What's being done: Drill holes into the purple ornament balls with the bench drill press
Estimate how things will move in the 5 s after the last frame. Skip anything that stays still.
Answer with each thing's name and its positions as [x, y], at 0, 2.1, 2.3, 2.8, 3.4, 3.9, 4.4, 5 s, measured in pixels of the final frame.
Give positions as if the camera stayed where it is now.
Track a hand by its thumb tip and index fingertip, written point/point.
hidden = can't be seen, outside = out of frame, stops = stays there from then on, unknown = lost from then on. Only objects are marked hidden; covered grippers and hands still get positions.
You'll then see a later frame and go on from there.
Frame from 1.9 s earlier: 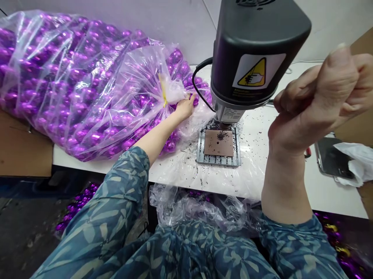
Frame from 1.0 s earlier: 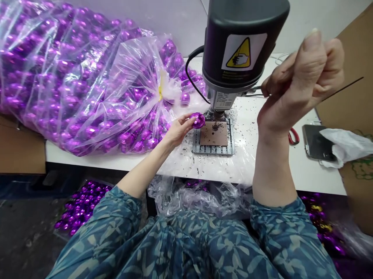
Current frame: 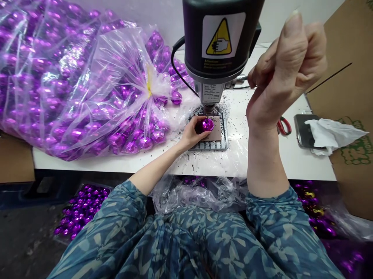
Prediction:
purple ornament ball: [176, 98] [176, 98] [176, 98] [177, 96] [180, 109] [194, 113] [206, 120] [207, 124]
drill press feed lever: [248, 78] [251, 65] [251, 66] [250, 65] [250, 67] [250, 69] stops
right hand: [310, 16]/[275, 63] outside/[286, 28] outside/[284, 35] outside/[289, 36] outside/[286, 26] outside/[283, 20] outside/[287, 17] outside/[278, 20]

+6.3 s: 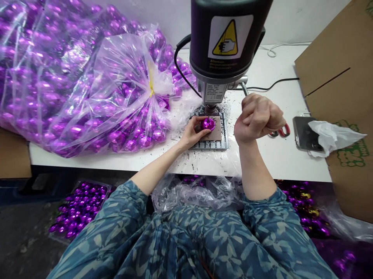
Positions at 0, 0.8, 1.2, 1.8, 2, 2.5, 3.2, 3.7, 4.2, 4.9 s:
purple ornament ball: [208, 124] [189, 182] hidden hidden hidden hidden hidden hidden hidden hidden
purple ornament ball: hidden hidden hidden [179, 91] [182, 93] [192, 117] [205, 120] [208, 123] stops
drill press feed lever: [245, 91] [252, 75] [252, 73] [252, 71] [252, 72] [252, 74] [253, 76] [253, 76] [252, 76] [249, 87]
left hand: [212, 130]/[207, 119] [187, 193]/[196, 191] [176, 139]/[181, 145] [184, 97]/[186, 92] [182, 88]/[179, 85] [188, 112]/[188, 107] [208, 127]/[203, 114] [210, 130]/[207, 117] [211, 132]/[207, 118] [211, 133]/[206, 119]
right hand: [264, 101]/[253, 118] [293, 15]/[283, 37] outside/[288, 42] outside/[283, 50] outside/[284, 51] outside/[285, 49] [315, 3]/[283, 47] [313, 3]/[280, 45] [313, 9]/[281, 49] [286, 71]/[263, 106]

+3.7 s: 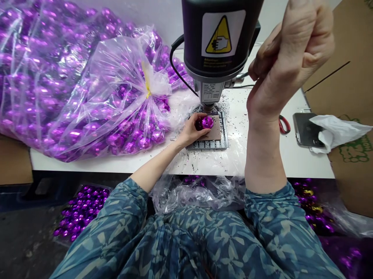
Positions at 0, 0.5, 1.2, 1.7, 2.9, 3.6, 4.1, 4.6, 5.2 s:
purple ornament ball: hidden hidden hidden hidden hidden hidden [174, 95] [195, 116] [204, 120]
drill press feed lever: [248, 74] [247, 73] [244, 85] [243, 87] [247, 71] [247, 67] [247, 71] stops
left hand: [209, 130]/[205, 116] [210, 132]/[205, 118] [210, 133]/[204, 118] [210, 132]/[204, 118] [178, 168]/[188, 173] unknown
right hand: outside/[274, 40] [304, 2]/[275, 45] [280, 67]/[260, 103] [261, 93]/[253, 113] outside/[281, 45] outside/[278, 46] outside/[278, 49] outside/[278, 46] outside/[277, 48]

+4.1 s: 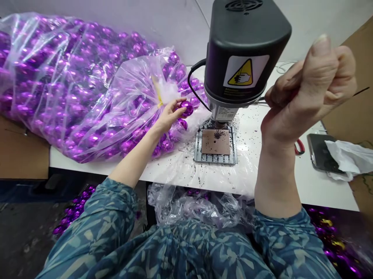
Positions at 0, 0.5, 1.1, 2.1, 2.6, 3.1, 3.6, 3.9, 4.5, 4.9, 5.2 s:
purple ornament ball: [186, 109] [205, 129] [214, 134] [216, 138] [216, 138] [210, 145] [197, 194] hidden hidden hidden hidden
purple ornament ball: [182, 125] [182, 125] [182, 125] [182, 125] [182, 125] [182, 125] [182, 125] [182, 125] [186, 120] [202, 132] [208, 131]
drill press feed lever: [265, 100] [264, 102] [264, 102] [259, 110] [256, 113] [265, 96] [263, 98] [263, 97] [265, 98] stops
left hand: [186, 107]/[187, 101] [204, 130]/[202, 122] [215, 139]/[211, 130] [218, 146]/[215, 132] [219, 146]/[215, 132] [214, 155]/[213, 143] [190, 198]/[197, 200] [184, 128]/[190, 124] [185, 118]/[184, 112] [200, 129]/[198, 125] [209, 133]/[201, 127]
right hand: [326, 35]/[297, 83] [328, 46]/[297, 82] [331, 43]/[296, 83] [300, 99]/[280, 125] [275, 123]/[271, 138] [321, 25]/[303, 57] [312, 40]/[298, 63] [320, 28]/[302, 62] [323, 33]/[300, 68] [325, 38]/[297, 66] [325, 41]/[292, 63]

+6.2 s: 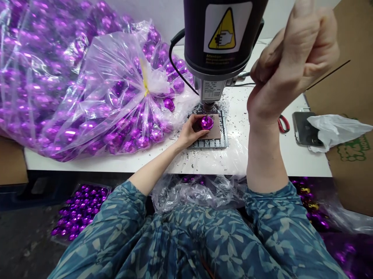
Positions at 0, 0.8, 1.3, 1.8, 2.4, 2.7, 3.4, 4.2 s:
purple ornament ball: [207, 123] [207, 122] [207, 122] [187, 184] hidden hidden hidden hidden
purple ornament ball: [169, 104] [169, 104] [169, 104] [169, 104] [170, 101] [175, 101] [201, 120] [207, 123]
drill press feed lever: [250, 74] [246, 84] [249, 77] [250, 69] [250, 68] [251, 68] [252, 71] [248, 78]
left hand: [211, 131]/[204, 118] [211, 131]/[204, 118] [210, 129]/[203, 117] [192, 197]/[188, 183] [174, 106]/[172, 98] [175, 102]/[173, 93] [201, 121]/[197, 113] [211, 131]/[204, 117]
right hand: [303, 10]/[275, 61] [267, 86]/[259, 108] [291, 30]/[270, 80] outside/[290, 26] outside/[286, 23] outside/[285, 19] outside/[277, 15] [305, 24]/[269, 73]

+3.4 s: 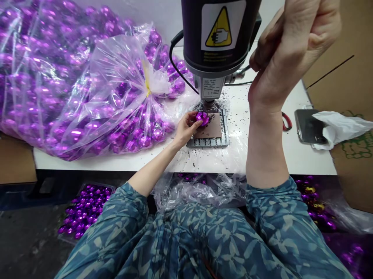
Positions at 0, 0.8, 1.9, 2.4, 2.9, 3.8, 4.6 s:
purple ornament ball: [202, 119] [208, 122] [208, 121] [193, 181] hidden hidden hidden
purple ornament ball: hidden hidden [175, 85] [175, 85] [175, 85] [179, 91] [197, 115]
drill press feed lever: [249, 67] [246, 74] [246, 75] [249, 66] stops
left hand: [202, 120]/[198, 113] [212, 129]/[205, 116] [211, 128]/[204, 117] [192, 190]/[198, 181] [174, 113]/[181, 115] [187, 91]/[185, 90] [198, 117]/[194, 109]
right hand: outside/[273, 11] [298, 18]/[266, 69] [283, 43]/[263, 89] outside/[288, 29] outside/[287, 29] outside/[279, 40] outside/[278, 39]

